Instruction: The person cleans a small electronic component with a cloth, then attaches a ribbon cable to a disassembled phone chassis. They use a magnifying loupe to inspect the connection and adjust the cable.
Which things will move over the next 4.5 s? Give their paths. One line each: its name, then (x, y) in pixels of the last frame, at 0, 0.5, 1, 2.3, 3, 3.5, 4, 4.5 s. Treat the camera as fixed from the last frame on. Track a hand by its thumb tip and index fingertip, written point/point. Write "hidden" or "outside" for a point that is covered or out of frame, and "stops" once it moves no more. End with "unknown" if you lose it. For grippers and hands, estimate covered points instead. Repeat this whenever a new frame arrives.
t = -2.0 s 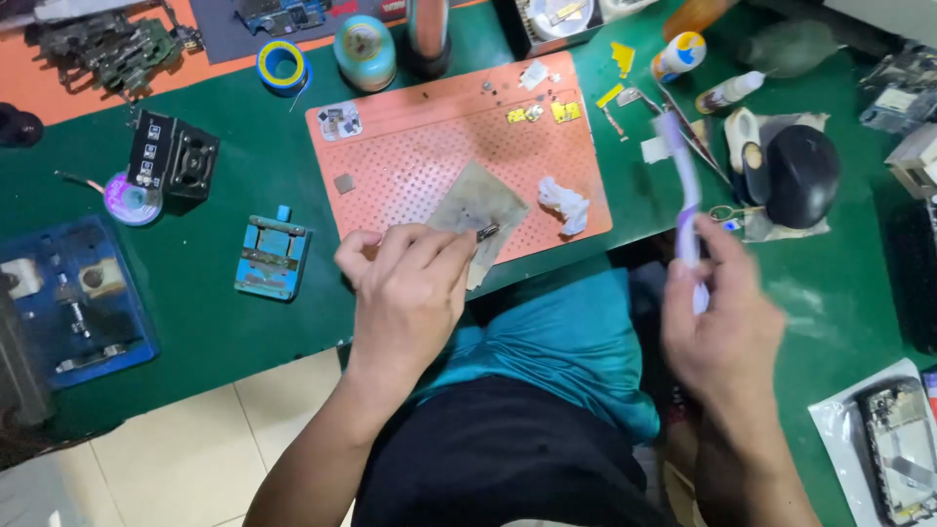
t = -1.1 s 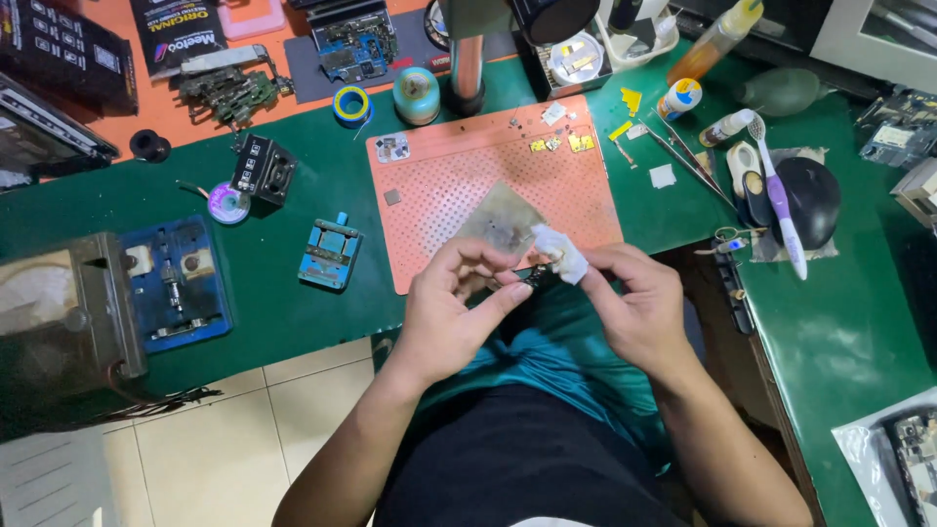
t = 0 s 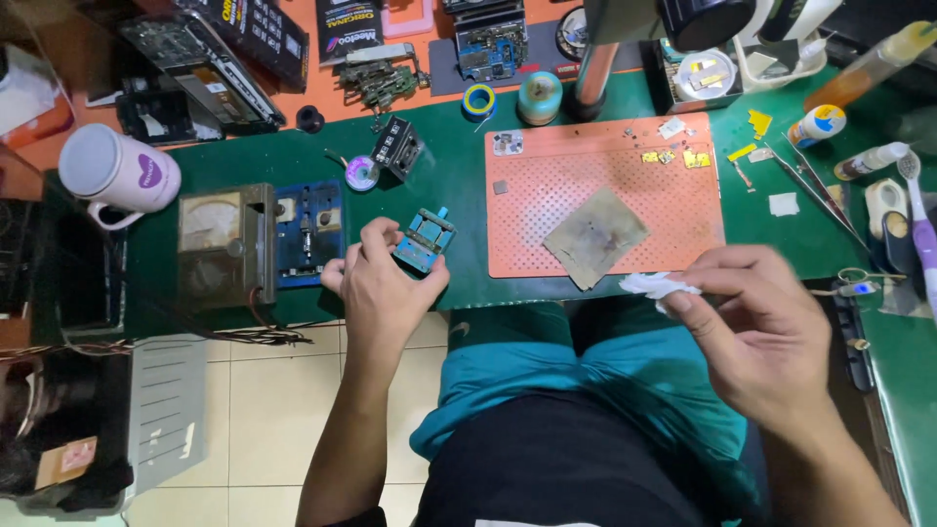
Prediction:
small black circuit board: (662, 269) (693, 209) (868, 118) hidden hidden hidden (874, 126) (869, 135)
crumpled white tissue: (657, 287) (712, 186) (936, 104) (886, 109) (889, 113) (905, 102) (903, 99) (895, 104)
light blue circuit board clamp: (423, 242) (308, 217) stops
left hand: (440, 263)/(395, 231) (341, 224)/(283, 208) (902, 154)/(894, 109) (868, 102)/(855, 110) (843, 124)/(872, 108) (859, 116)/(864, 96) (870, 142)/(889, 85) (854, 149)/(867, 97)
right hand: (673, 297)/(676, 281) (723, 189)/(733, 186) (909, 158)/(916, 147) (861, 139)/(850, 115) (880, 138)/(873, 129) (895, 138)/(897, 113) (889, 123)/(886, 114) (899, 117)/(888, 114)

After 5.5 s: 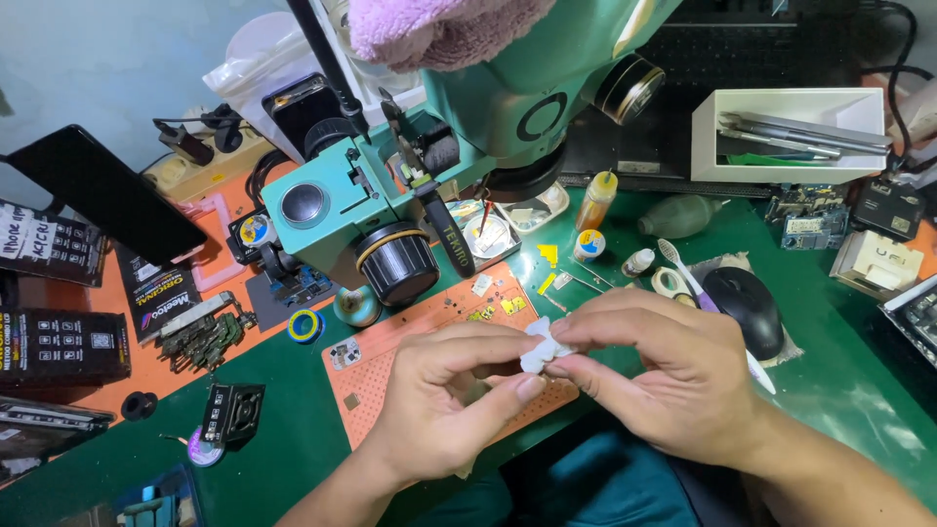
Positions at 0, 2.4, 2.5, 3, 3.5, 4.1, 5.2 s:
crumpled white tissue: (543, 347) (741, 231) stops
left hand: (542, 377)/(545, 353) outside outside (406, 407)/(392, 441) (402, 398)/(392, 433) (397, 390)/(380, 424) (374, 404)/(360, 438)
right hand: (552, 370)/(560, 342) (734, 254)/(749, 224) (725, 268)/(739, 235) (680, 305)/(696, 261) (667, 313)/(681, 266) (670, 319)/(677, 273) (624, 386)/(629, 325)

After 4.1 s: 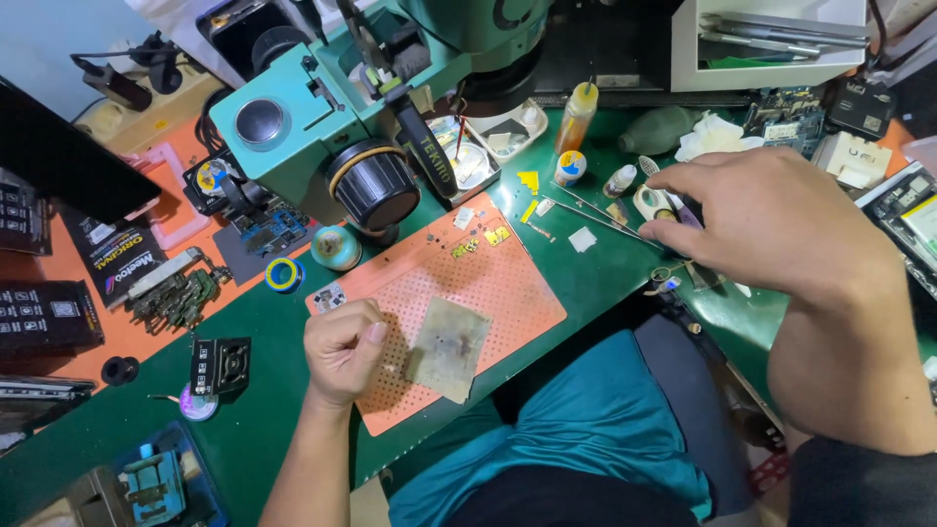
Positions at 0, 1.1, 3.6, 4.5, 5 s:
small black circuit board: hidden hidden hidden (559, 237) (489, 281)
left hand: (383, 323)/(369, 358) (362, 338)/(351, 373) unknown
right hand: (649, 229)/(655, 185) (607, 296)/(609, 238) (556, 294)/(538, 265) (565, 272)/(568, 220) (504, 289)/(497, 261)

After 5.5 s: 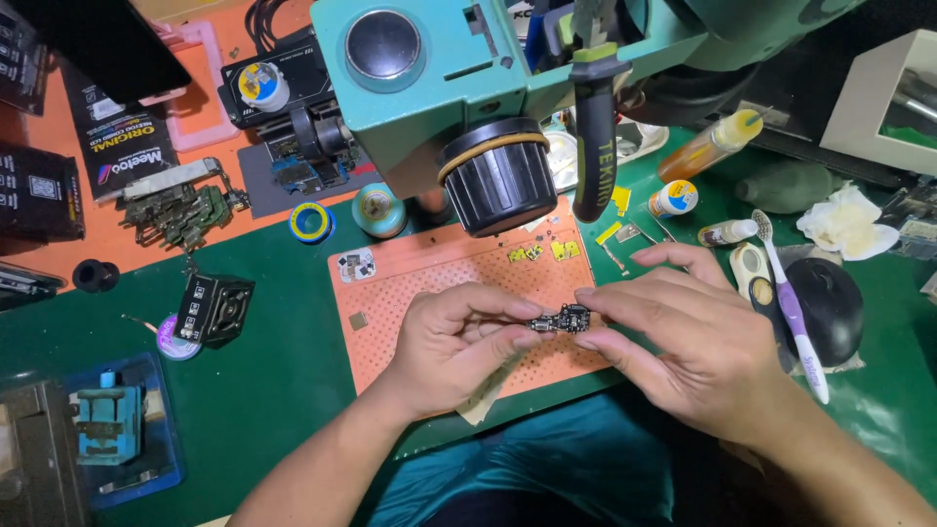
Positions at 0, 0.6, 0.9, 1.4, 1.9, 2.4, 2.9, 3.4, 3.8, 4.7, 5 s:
purple and white toothbrush: (791, 306) (791, 306) (791, 306) (791, 306) (791, 306) (791, 306) (791, 306) (782, 299) (846, 307) outside outside
small black circuit board: (561, 321) (562, 319) (562, 320) (559, 327) (537, 332) (508, 298) (499, 296) (503, 308) (522, 324) (542, 344) (552, 349)
metal tweezers: (659, 234) (659, 234) (659, 234) (659, 234) (659, 234) (659, 234) (659, 234) (659, 234) (659, 234) (671, 251) (837, 289)
left hand: (529, 340)/(531, 316) (530, 342)/(531, 318) (531, 348)/(531, 318) (530, 340)/(530, 323) (521, 334)/(514, 319) (508, 315)/(505, 292) (501, 313)/(487, 291) (507, 321)/(495, 302) (523, 334)/(512, 318) (539, 349)/(539, 337) (544, 355)/(547, 343)
right hand: (578, 337)/(583, 300) (578, 335)/(587, 298) (578, 333)/(586, 294) (578, 335)/(581, 318) (562, 371)/(572, 362) outside/(656, 513) (853, 354)/(875, 345) (826, 330)/(842, 335) (929, 397)/(933, 369) (701, 285)/(714, 294) (917, 307)/(924, 318)

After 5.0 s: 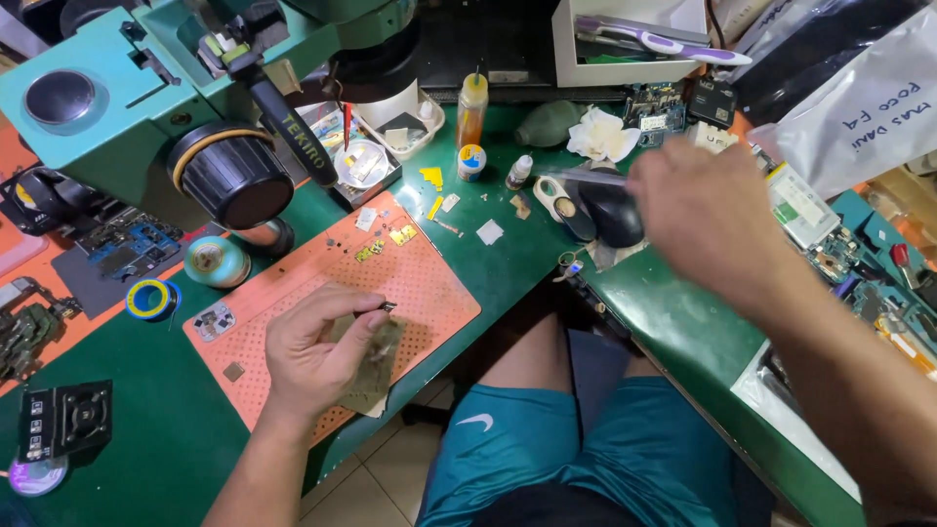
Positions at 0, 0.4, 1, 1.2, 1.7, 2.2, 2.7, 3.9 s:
small black circuit board: (387, 306) (377, 309) (697, 406) (878, 443) outside outside outside outside
black ribbon cable: (864, 405) (864, 405) (864, 405) (864, 405) (864, 405) (864, 405) (864, 405) (851, 374)
left hand: (383, 314)/(380, 302) (373, 314)/(368, 305) (705, 417)/(715, 404) (858, 438)/(879, 440) outside outside outside outside

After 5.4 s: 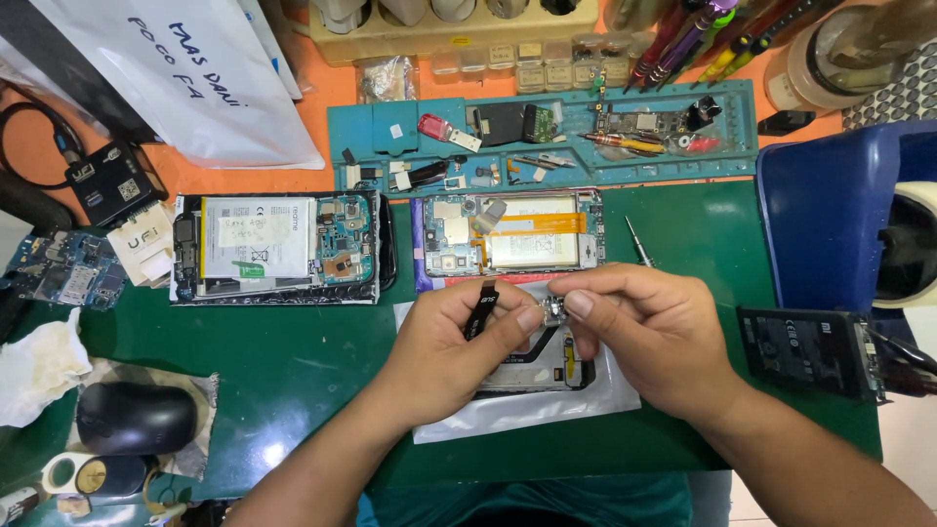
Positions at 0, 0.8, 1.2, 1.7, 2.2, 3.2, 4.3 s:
small black circuit board: (552, 309) (550, 312) (549, 313) (550, 310) (550, 311) (489, 287) (550, 306)
black ribbon cable: (482, 310) (474, 309) (472, 308) (470, 309) (467, 312) hidden (490, 328)
left hand: (533, 311)/(542, 317) (531, 310)/(536, 318) (529, 310)/(538, 320) (531, 309)/(537, 314) (528, 314)/(530, 322) (491, 301)/(500, 306) (525, 325)/(525, 310)
right hand: (578, 302)/(562, 292) (576, 305)/(560, 296) (573, 305)/(555, 300) (573, 314)/(558, 295) (573, 326)/(563, 297) unknown

